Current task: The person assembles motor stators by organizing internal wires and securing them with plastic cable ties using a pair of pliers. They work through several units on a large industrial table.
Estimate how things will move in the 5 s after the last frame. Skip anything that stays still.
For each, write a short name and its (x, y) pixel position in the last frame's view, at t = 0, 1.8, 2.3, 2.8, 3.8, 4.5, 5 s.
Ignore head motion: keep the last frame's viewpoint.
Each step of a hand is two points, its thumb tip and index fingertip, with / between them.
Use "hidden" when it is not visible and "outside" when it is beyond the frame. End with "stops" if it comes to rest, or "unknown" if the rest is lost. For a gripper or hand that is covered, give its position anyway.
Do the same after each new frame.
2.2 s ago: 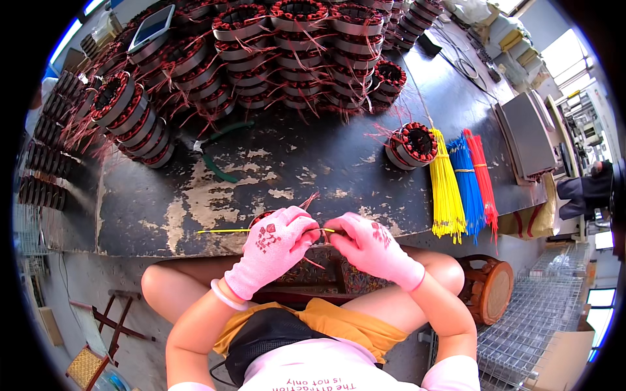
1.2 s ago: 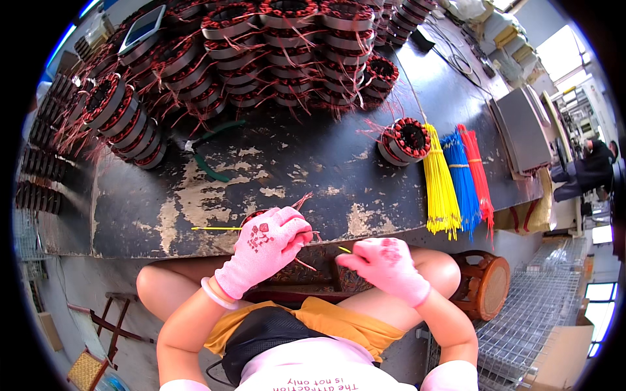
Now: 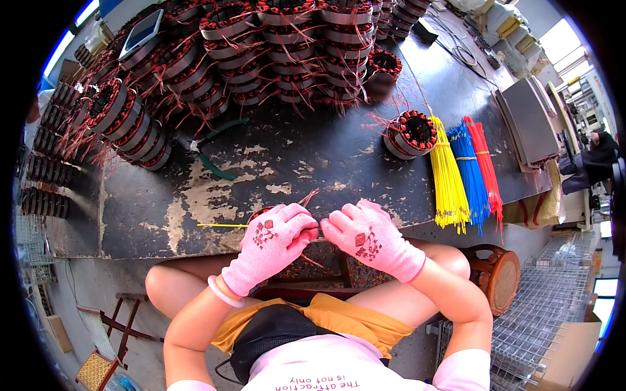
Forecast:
stator with red windings: (264, 215) hidden (266, 235) (281, 239) hidden hidden hidden
yellow wire: (245, 226) (230, 215) (262, 225) (271, 238) (236, 231) (239, 225) (240, 223)
blue wire: hidden hidden hidden (488, 223) (235, 239) (238, 235) (238, 231)
left hand: (307, 234)/(310, 227) (292, 220)/(293, 202) (269, 218)/(264, 212) (280, 228)/(278, 213) (289, 215)/(299, 197) (296, 214)/(301, 190) (301, 221)/(304, 212)
right hand: (331, 237)/(335, 230) (321, 234)/(315, 226) (476, 222)/(475, 236) (483, 247)/(479, 260) (300, 210)/(300, 213) (309, 225)/(306, 219) (326, 225)/(326, 216)

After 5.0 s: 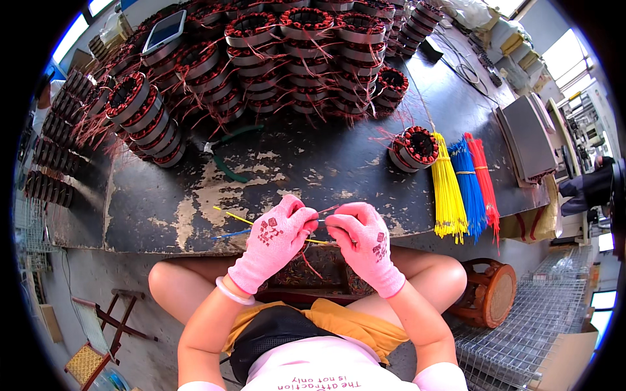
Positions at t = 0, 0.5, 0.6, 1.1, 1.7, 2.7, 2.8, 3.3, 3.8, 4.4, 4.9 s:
stator with red windings: hidden hidden hidden (278, 216) (278, 216) (279, 216) (279, 216) (276, 216) (277, 216) (277, 216) (299, 235)
yellow wire: (250, 223) (256, 225) (255, 225) (262, 223) (265, 221) (266, 220) (267, 220) (264, 220) (264, 220) (265, 219) (246, 212)
left hand: (309, 225)/(312, 216) (314, 229)/(314, 220) (313, 229)/(313, 221) (320, 234)/(319, 226) (320, 234)/(322, 227) (318, 236)/(321, 228) (319, 237)/(322, 228) (315, 238)/(319, 229) (315, 239)/(320, 230) (317, 240)/(322, 228) (298, 231)/(306, 214)
right hand: (333, 229)/(333, 220) (331, 222)/(327, 216) (331, 223)/(327, 217) (332, 222)/(335, 211) (332, 234)/(330, 234) (335, 236)/(332, 240) (337, 238)/(335, 232) (349, 247)/(358, 237) (332, 247)/(332, 236) (332, 241)/(332, 230) (332, 240)/(310, 229)

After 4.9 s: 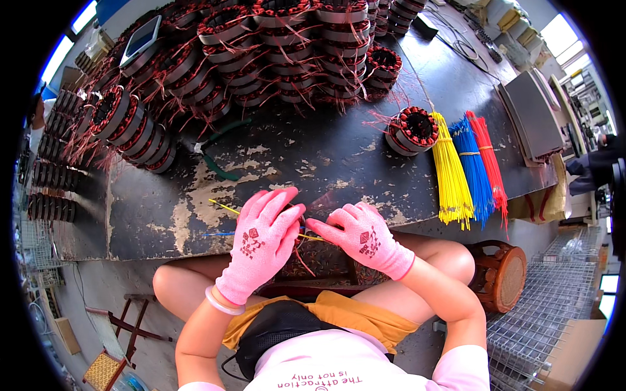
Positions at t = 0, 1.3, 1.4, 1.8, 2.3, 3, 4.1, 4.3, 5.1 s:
yellow wire: (238, 212) (240, 210) (240, 210) (250, 215) (255, 209) (263, 211) stops
blue wire: (233, 234) hidden hidden (306, 225) (232, 222) (245, 222) stops
red wire: hidden (288, 233) (267, 223) (247, 233) (252, 223) (255, 223) stops
left hand: (294, 226)/(301, 208) (351, 242)/(373, 230) (309, 225)/(324, 207) (294, 206)/(297, 187) (307, 220)/(308, 209) (316, 225)/(315, 216) (316, 228)/(318, 221) stops
right hand: (332, 233)/(308, 223) (390, 252)/(400, 233) (369, 223)/(369, 210) (308, 208)/(306, 205) (331, 218)/(330, 212) (322, 209)/(320, 205) (334, 220)/(340, 205) (328, 225)/(324, 230) (330, 229)/(327, 233)

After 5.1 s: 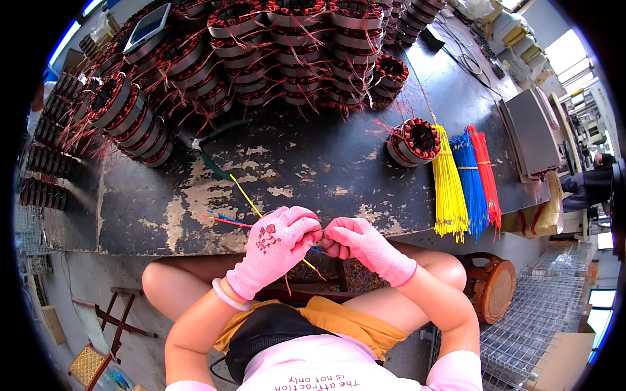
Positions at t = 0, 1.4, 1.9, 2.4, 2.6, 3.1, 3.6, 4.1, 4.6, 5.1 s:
stator with red windings: hidden hidden hidden (280, 237) (281, 240) (293, 238) (288, 234) (260, 200) (259, 201) (262, 208)
yellow wire: (261, 215) (259, 216) (260, 217) (277, 237) (280, 241) (279, 235) (274, 235) (263, 201) stops
blue wire: (240, 222) (237, 221) (238, 222) (273, 237) (284, 240) (300, 235) (293, 232) (266, 199) stops
red wire: (250, 226) (248, 226) (248, 227) (263, 241) (285, 235) (303, 226) (299, 220) (261, 195) (261, 196) (257, 206)
green-handled pliers: (206, 149) (206, 149) (206, 149) (206, 149) (206, 149) (213, 149) (221, 153) (338, 223) (326, 218) (340, 213)
left hand: (312, 237)/(313, 230) (307, 237)/(312, 230) (308, 237)/(312, 231) (275, 259)/(285, 212) (276, 270)/(292, 219) (301, 262)/(301, 214) (298, 258)/(291, 210) (261, 231)/(268, 174) (258, 232)/(267, 174) (268, 235)/(257, 179)
right hand: (324, 236)/(320, 241) (332, 243)/(331, 225) (327, 235)/(326, 224) (334, 238)/(309, 227) (333, 236)/(310, 225) (219, 169)/(235, 119) (237, 167)/(242, 139) (341, 243)/(325, 239) (328, 225)/(315, 234) (345, 223)/(328, 234)

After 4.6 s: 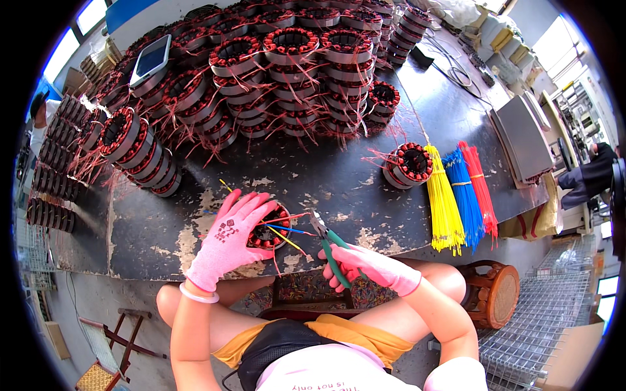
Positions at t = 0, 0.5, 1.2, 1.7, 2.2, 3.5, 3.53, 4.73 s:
stator with red windings: (267, 228) (270, 234) (271, 233) (271, 234) (271, 234) (206, 238) (193, 239) (95, 251)
yellow wire: (271, 230) (268, 231) (269, 231) (264, 233) (263, 233) (199, 237) (189, 236) (90, 256)
blue wire: (273, 227) (273, 229) (274, 228) (271, 225) (272, 225) (212, 223) (199, 223) hidden
red wire: (268, 223) (265, 233) (267, 231) (266, 236) (264, 240) (197, 233) (185, 231) hidden
green-handled pliers: (330, 241) (342, 236) (333, 240) (346, 241) (335, 236) (301, 222) (288, 221) (205, 197)
left hand: (267, 256)/(273, 203) (276, 259)/(264, 208) (275, 258)/(270, 204) (277, 256)/(259, 204) (277, 256)/(263, 205) (228, 252)/(197, 212) (213, 254)/(183, 215) (124, 254)/(102, 224)
right hand: (332, 248)/(320, 256) (347, 245)/(332, 255) (342, 244)/(330, 256) (346, 245)/(333, 259) (335, 244)/(327, 252) (320, 245)/(327, 203) (309, 243)/(314, 201) (333, 206)/(328, 181)

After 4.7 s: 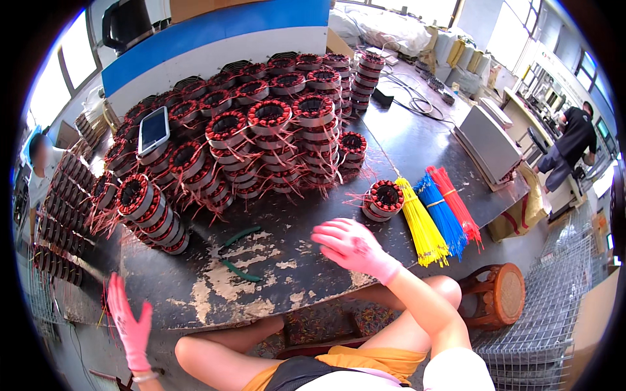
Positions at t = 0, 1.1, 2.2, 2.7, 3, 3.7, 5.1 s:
stator with red windings: (385, 197) (281, 264) (291, 261) (297, 280) (294, 286) stops
yellow wire: hidden hidden hidden hidden (274, 300) (273, 305) (252, 312)
left hand: (141, 305)/(119, 276) (234, 281)/(230, 273) (299, 278)/(303, 262) (315, 303)/(317, 281) (335, 314)/(348, 296) (323, 320)/(333, 304) (303, 320)/(311, 302)
right hand: (327, 246)/(320, 226) (275, 291)/(278, 276) (447, 256)/(452, 256) (444, 260)/(439, 260) (352, 303)/(350, 299) (342, 312)/(348, 311) (324, 314)/(322, 309)

